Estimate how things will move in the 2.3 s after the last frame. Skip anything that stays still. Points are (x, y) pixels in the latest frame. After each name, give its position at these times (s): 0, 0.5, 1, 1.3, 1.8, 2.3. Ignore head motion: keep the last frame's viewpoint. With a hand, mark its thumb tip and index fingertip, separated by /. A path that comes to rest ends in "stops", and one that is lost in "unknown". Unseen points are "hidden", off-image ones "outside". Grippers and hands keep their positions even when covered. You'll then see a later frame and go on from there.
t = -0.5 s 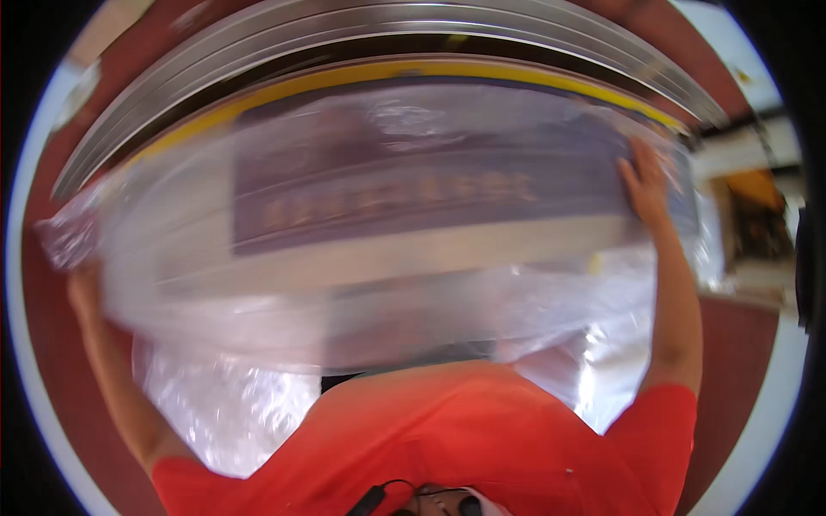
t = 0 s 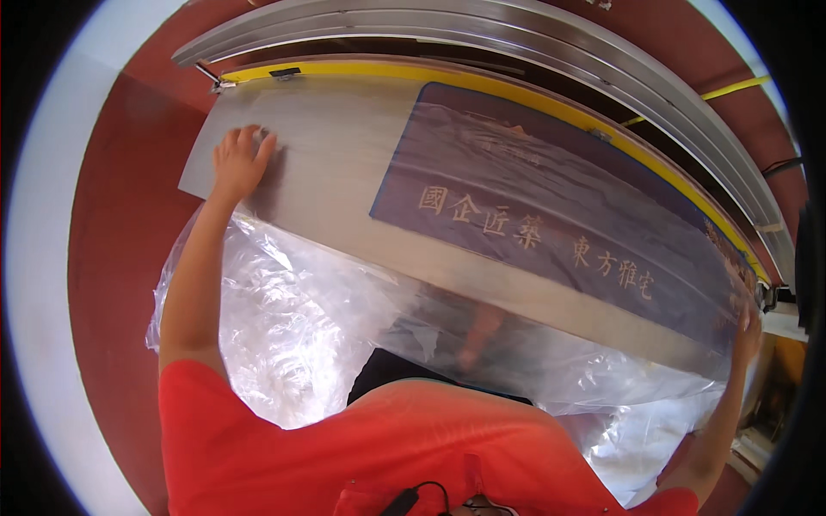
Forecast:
clear plastic sheet: (471, 252) (522, 268) (535, 254) stops
clear plastic sheet: hidden hidden (600, 469) (592, 478) (599, 505) (508, 318)
left hand: (274, 147)/(261, 123) (419, 180)/(444, 143) (398, 130)/(410, 102) (407, 115)/(408, 88) (612, 494)/(637, 471) (179, 171)/(189, 147)
right hand: (737, 319)/(748, 310) (686, 442)/(686, 444) (550, 499)/(563, 493) (555, 502)/(556, 502) (660, 486)/(658, 489) (707, 352)/(710, 365)

